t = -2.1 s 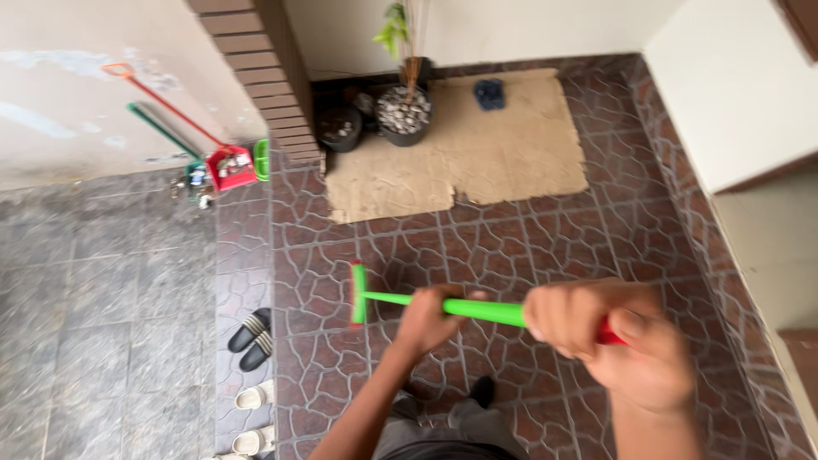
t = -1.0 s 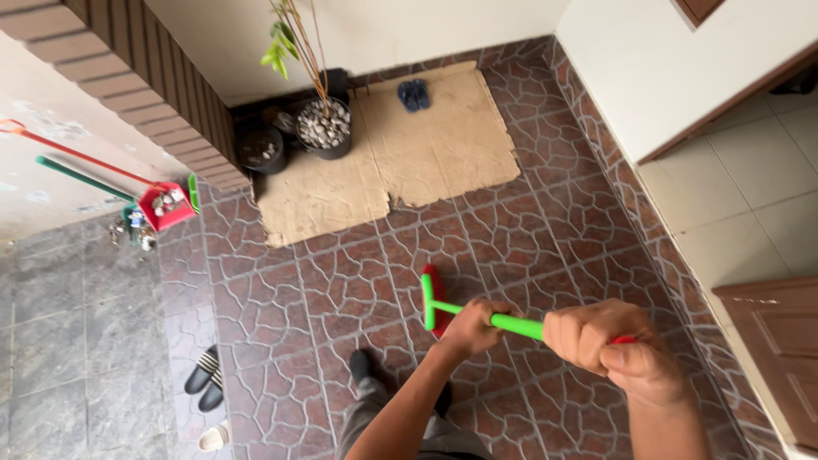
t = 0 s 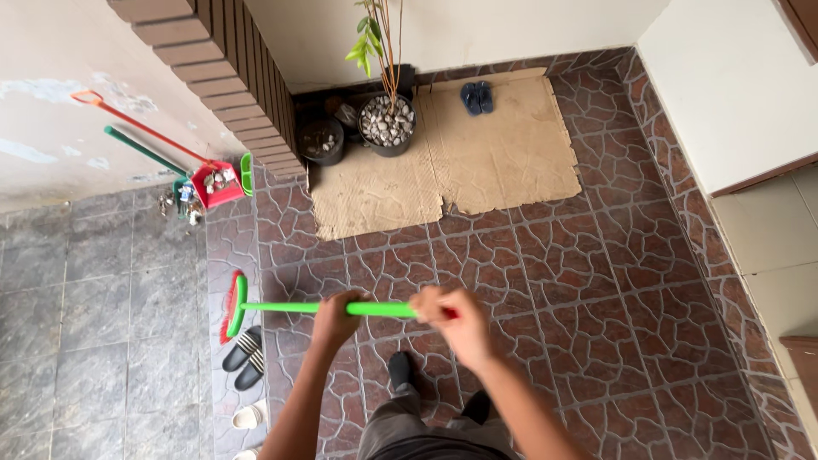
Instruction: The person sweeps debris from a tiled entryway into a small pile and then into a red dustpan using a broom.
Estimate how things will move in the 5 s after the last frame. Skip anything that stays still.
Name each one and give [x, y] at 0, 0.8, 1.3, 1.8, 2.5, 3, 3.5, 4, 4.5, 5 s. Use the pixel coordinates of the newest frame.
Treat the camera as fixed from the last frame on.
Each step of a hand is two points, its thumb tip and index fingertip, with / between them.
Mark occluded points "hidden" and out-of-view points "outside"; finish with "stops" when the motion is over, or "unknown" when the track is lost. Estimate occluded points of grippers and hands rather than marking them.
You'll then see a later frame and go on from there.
green broom with red bristles: [358, 308] [557, 306] [491, 306] [341, 293] [509, 293] [567, 240] [512, 216] [376, 217] [344, 208] [473, 204]
left hand: [362, 304]/[366, 295] [592, 307]/[577, 314] [513, 307]/[513, 304] [350, 287]/[352, 284] [543, 300]/[553, 292] [589, 254]/[589, 247] [521, 234]/[530, 226] [390, 232]/[395, 225] [365, 228]/[368, 219] [513, 219]/[499, 229]
right hand: [445, 295]/[451, 318] [553, 360]/[578, 372] [624, 344]/[621, 363] [400, 286]/[404, 311] [613, 335]/[616, 375] [627, 251]/[641, 265] [638, 189]/[634, 215] [441, 182]/[449, 205] [421, 150]/[435, 177] [473, 210]/[494, 221]

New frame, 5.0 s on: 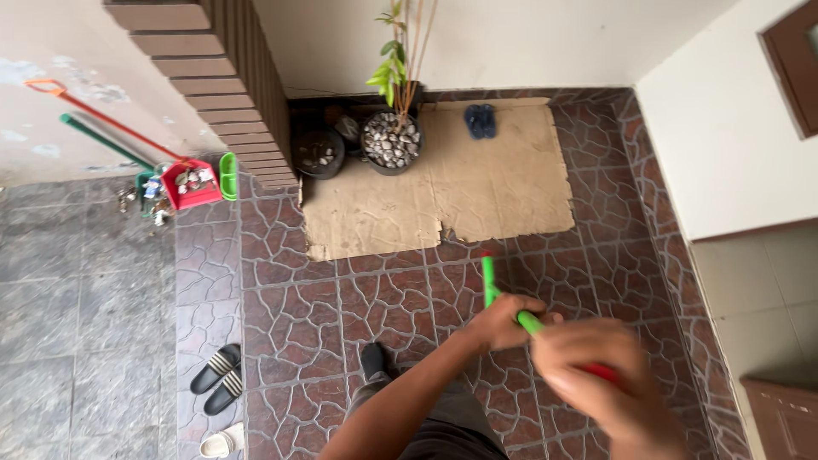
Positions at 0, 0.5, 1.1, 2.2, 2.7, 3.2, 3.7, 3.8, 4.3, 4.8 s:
green broom with red bristles: [528, 321] [492, 333] [344, 333] [682, 429] [629, 449] [430, 437] outside outside outside outside
left hand: [557, 324]/[537, 327] [501, 338]/[515, 329] [343, 325]/[353, 314] [675, 423]/[663, 416] [609, 436]/[602, 424] [419, 402]/[417, 398] [396, 435]/[389, 428] [447, 454]/[434, 449] outside outside
right hand: [564, 379]/[583, 389] [635, 401]/[634, 413] [433, 333]/[432, 358] outside outside outside outside outside outside outside

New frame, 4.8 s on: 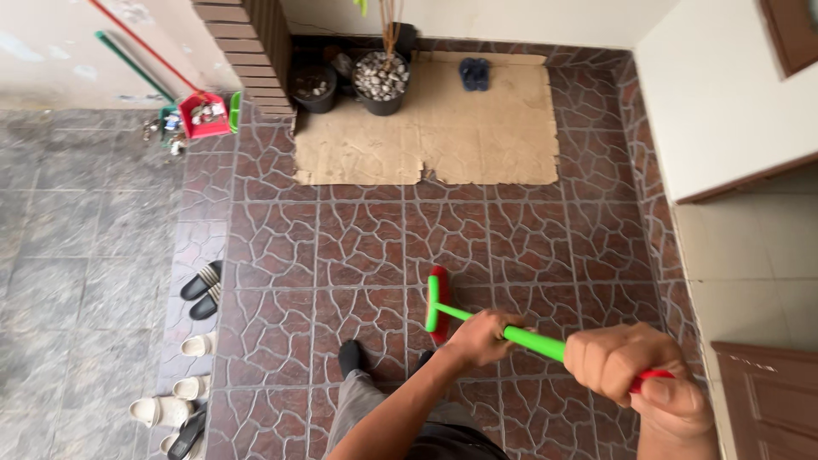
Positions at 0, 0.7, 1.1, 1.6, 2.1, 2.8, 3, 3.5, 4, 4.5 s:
green broom with red bristles: [516, 335] [325, 313] [259, 301] [455, 337] [543, 337] [401, 276] [326, 254] [288, 212] [418, 261] [393, 259]
left hand: [529, 338]/[526, 335] [343, 310]/[346, 306] [283, 293]/[280, 298] [488, 337]/[492, 333] [553, 347]/[563, 331] [418, 286]/[417, 283] [343, 262]/[348, 262] [325, 230]/[327, 219] [462, 277]/[455, 281] [419, 276]/[434, 270]
right hand: [652, 387]/[632, 407] [391, 320]/[389, 344] [336, 283]/[302, 309] [597, 413]/[582, 432] [582, 387]/[596, 398] [503, 291]/[493, 314] [381, 253]/[380, 278] [385, 188]/[375, 230] [389, 295]/[406, 306] [463, 290]/[461, 312]

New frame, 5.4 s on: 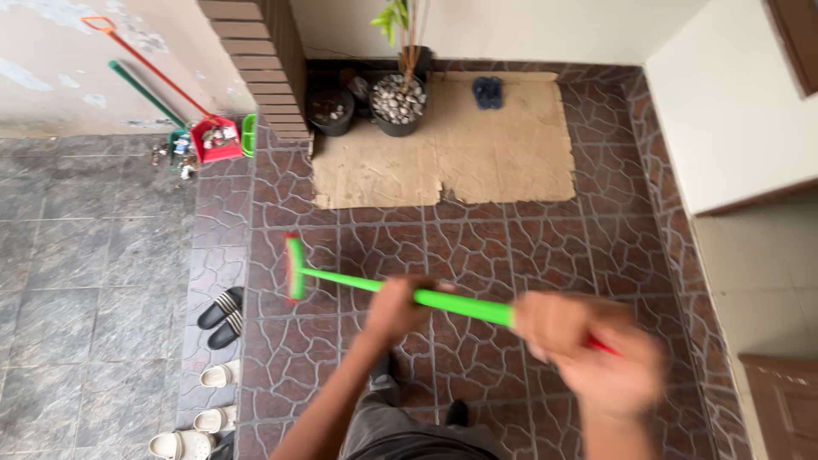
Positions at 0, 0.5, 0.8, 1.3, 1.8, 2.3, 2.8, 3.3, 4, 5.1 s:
green broom with red bristles: [428, 298] [651, 422] [658, 445] [549, 440] [347, 422] outside outside outside outside outside
left hand: [443, 299]/[446, 289] [657, 420]/[648, 409] [665, 432]/[645, 429] [548, 417]/[552, 409] [347, 393]/[351, 389] outside outside outside outside outside
right hand: [608, 326]/[589, 358] outside outside outside [427, 457]/outside outside outside outside outside outside

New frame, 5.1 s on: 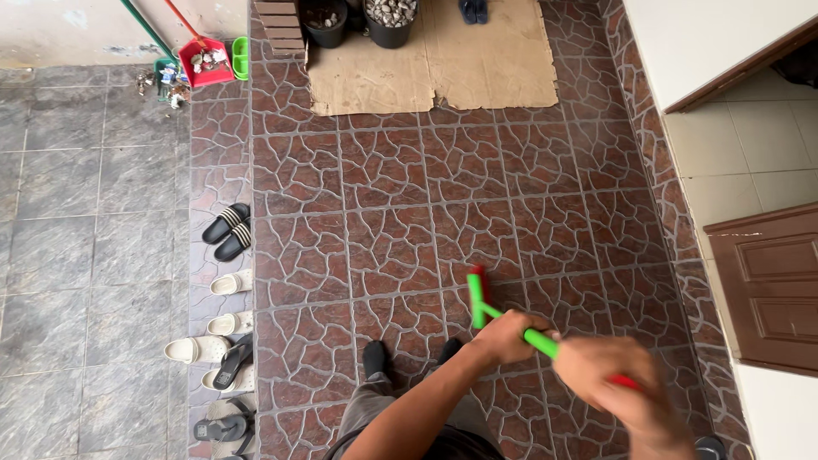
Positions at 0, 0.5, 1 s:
green broom with red bristles: [534, 337] [466, 314] [377, 289]
left hand: [550, 346]/[555, 337] [471, 318]/[485, 311] [391, 275]/[377, 284]
right hand: [596, 393]/[610, 399] [620, 357]/[605, 375] [472, 295]/[465, 325]

